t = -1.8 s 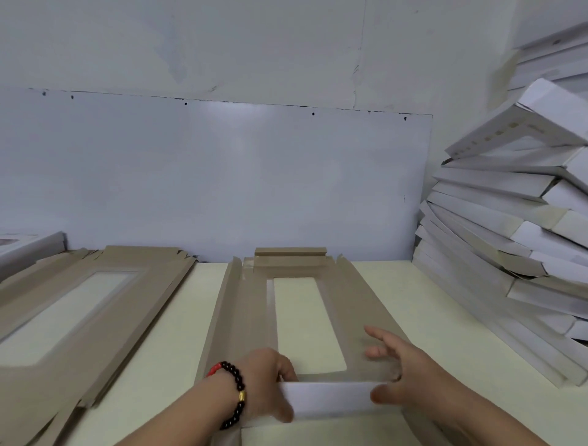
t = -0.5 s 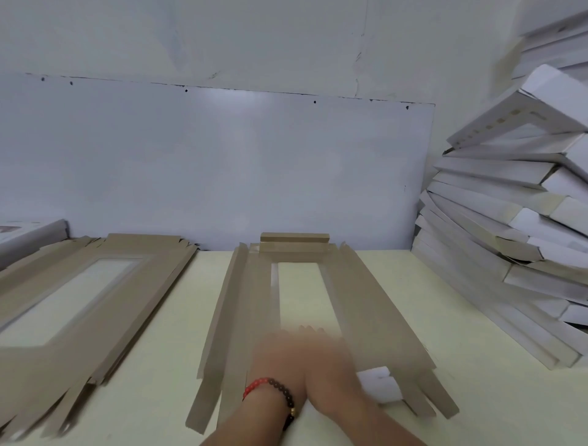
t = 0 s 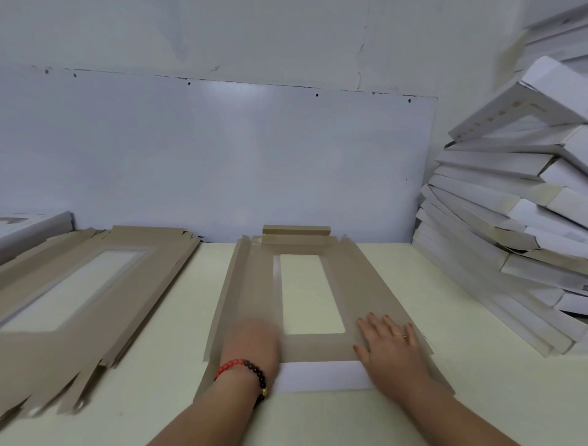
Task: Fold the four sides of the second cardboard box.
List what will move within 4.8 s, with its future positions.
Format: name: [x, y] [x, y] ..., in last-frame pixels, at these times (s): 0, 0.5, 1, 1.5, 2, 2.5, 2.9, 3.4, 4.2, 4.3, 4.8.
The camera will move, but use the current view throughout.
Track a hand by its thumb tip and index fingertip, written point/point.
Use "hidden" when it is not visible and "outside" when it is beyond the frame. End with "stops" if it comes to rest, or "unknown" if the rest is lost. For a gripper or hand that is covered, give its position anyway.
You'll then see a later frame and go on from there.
brown and white cardboard box with window: [311, 303] [311, 304] [309, 301] [308, 298] [309, 298] [310, 301] [311, 311] [312, 312] [314, 310] [314, 311] [316, 319]
left hand: [268, 340]/[272, 328] [294, 367]/[275, 360] [290, 349]/[287, 355] [295, 348]/[285, 319] [276, 341]/[255, 315] [278, 370]/[288, 360] [295, 431]/[285, 439] [238, 349]/[194, 316] [244, 327]/[248, 327] [240, 326]/[250, 322] [261, 331]/[278, 337]
right hand: [357, 338]/[359, 311] [362, 406]/[365, 387] [338, 355]/[335, 355] [325, 344]/[326, 315] [371, 329]/[367, 313] [373, 369]/[377, 365] [378, 392]/[375, 417] [409, 345]/[432, 326] [389, 339]/[395, 332] [387, 338]/[373, 338] [368, 341]/[358, 341]

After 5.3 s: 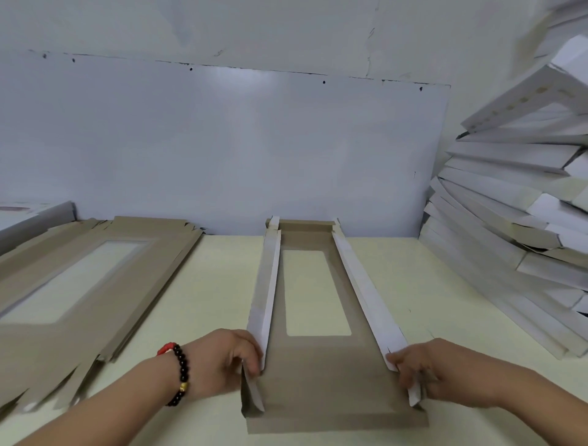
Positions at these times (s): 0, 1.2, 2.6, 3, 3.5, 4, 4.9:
brown and white cardboard box with window: [319, 317] [319, 321] [314, 319] [316, 317] [316, 317] [317, 317] [317, 304]
left hand: [234, 362]/[246, 369] [250, 384]/[261, 371] [274, 364]/[275, 366] [274, 360]/[277, 365] [261, 368]/[288, 353] [251, 376]/[273, 375] [264, 353]/[256, 368]
right hand: [418, 386]/[401, 394] [393, 407]/[390, 388] [411, 386]/[386, 384] [372, 368]/[405, 368] [396, 359]/[367, 343] [428, 404]/[384, 361] [397, 357]/[432, 376]

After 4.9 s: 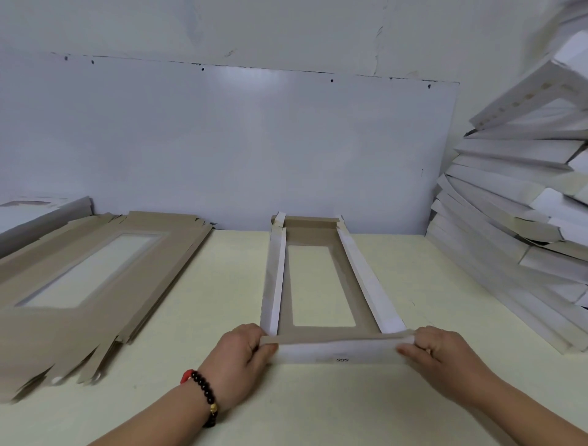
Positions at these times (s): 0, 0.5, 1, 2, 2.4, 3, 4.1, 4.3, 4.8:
left hand: [270, 339]/[263, 352] [276, 330]/[273, 311] [281, 329]/[284, 334] [298, 346]/[296, 342] [286, 347]/[287, 348] [290, 355]/[298, 349] [369, 358]/[383, 347] [369, 358]/[387, 347] [368, 357]/[379, 348]
right hand: [399, 346]/[433, 364] [402, 336]/[395, 308] [393, 334]/[385, 328] [369, 370]/[368, 375] [376, 364]/[385, 358] [391, 363]/[380, 342] [391, 369]/[389, 345] [394, 370]/[395, 345] [396, 355]/[383, 349]

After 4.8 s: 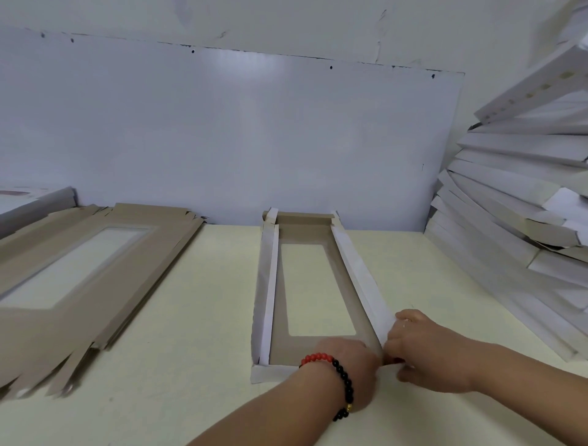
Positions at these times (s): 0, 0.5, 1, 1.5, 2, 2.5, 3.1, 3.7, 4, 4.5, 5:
brown and white cardboard box with window: [315, 295] [311, 296] [309, 296] [308, 296] [308, 296] [302, 295] [302, 296] [301, 297] [301, 296] [295, 296] [310, 293]
left hand: [365, 364]/[376, 353] [300, 356]/[300, 353] [259, 386]/[255, 353] [269, 372]/[248, 357] [245, 370]/[245, 361] [233, 352]/[221, 359] [219, 360]/[230, 369] [239, 357]/[251, 345] [248, 363]/[264, 350] [313, 369]/[326, 352] [278, 353]/[299, 353]
right hand: [394, 362]/[380, 356] [347, 370]/[345, 361] [316, 368]/[314, 365] [318, 367]/[307, 363] [313, 369]/[282, 371] [261, 371]/[247, 374] [261, 369]/[243, 363] [296, 373]/[290, 362] [362, 382]/[374, 358] [340, 381]/[344, 369] [347, 343]/[338, 344]

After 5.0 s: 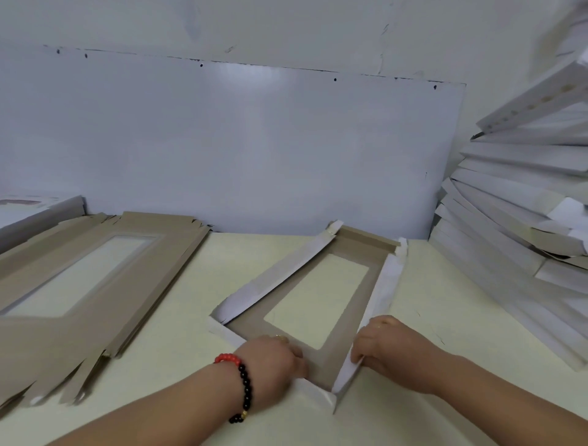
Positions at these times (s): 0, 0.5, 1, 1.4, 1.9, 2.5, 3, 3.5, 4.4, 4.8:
brown and white cardboard box with window: [317, 302] [335, 298] [357, 298] [355, 300] [349, 323] [343, 322] [345, 324] [354, 337] [341, 327] [338, 327]
left hand: [286, 361]/[307, 361] [289, 352]/[298, 346] [240, 308]/[249, 312] [343, 338]/[348, 320] [278, 331]/[294, 325] [282, 343]/[286, 343] [283, 364]/[286, 356] outside/[294, 387] [263, 359]/[285, 357] [266, 387]/[280, 376]
right hand: [355, 351]/[346, 353] [322, 347]/[316, 343] [405, 338]/[404, 340] [365, 338]/[369, 344] [405, 303]/[394, 302] [414, 328]/[394, 316] [419, 358]/[421, 360] outside/[411, 349] [428, 397]/[396, 360] [449, 411]/[418, 393]

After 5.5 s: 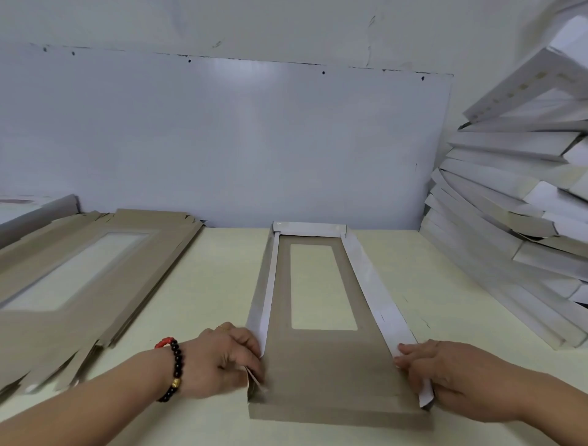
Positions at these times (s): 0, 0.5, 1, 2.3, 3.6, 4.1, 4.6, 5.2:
brown and white cardboard box with window: [324, 313] [325, 314] [325, 315] [325, 313] [321, 308] [319, 299] [317, 295] [318, 294]
left hand: [244, 378]/[271, 378] [255, 386]/[269, 382] [289, 349]/[252, 358] [281, 354]/[271, 350] [265, 401]/[287, 322] [280, 375]/[290, 324] [275, 349]/[269, 351] [274, 347]/[258, 361]
right hand: [426, 381]/[407, 389] [413, 398]/[394, 376] [404, 409]/[393, 369] [409, 356]/[418, 364] [427, 381]/[378, 326] [415, 376]/[381, 324] [399, 347]/[384, 354] [403, 350]/[402, 360]

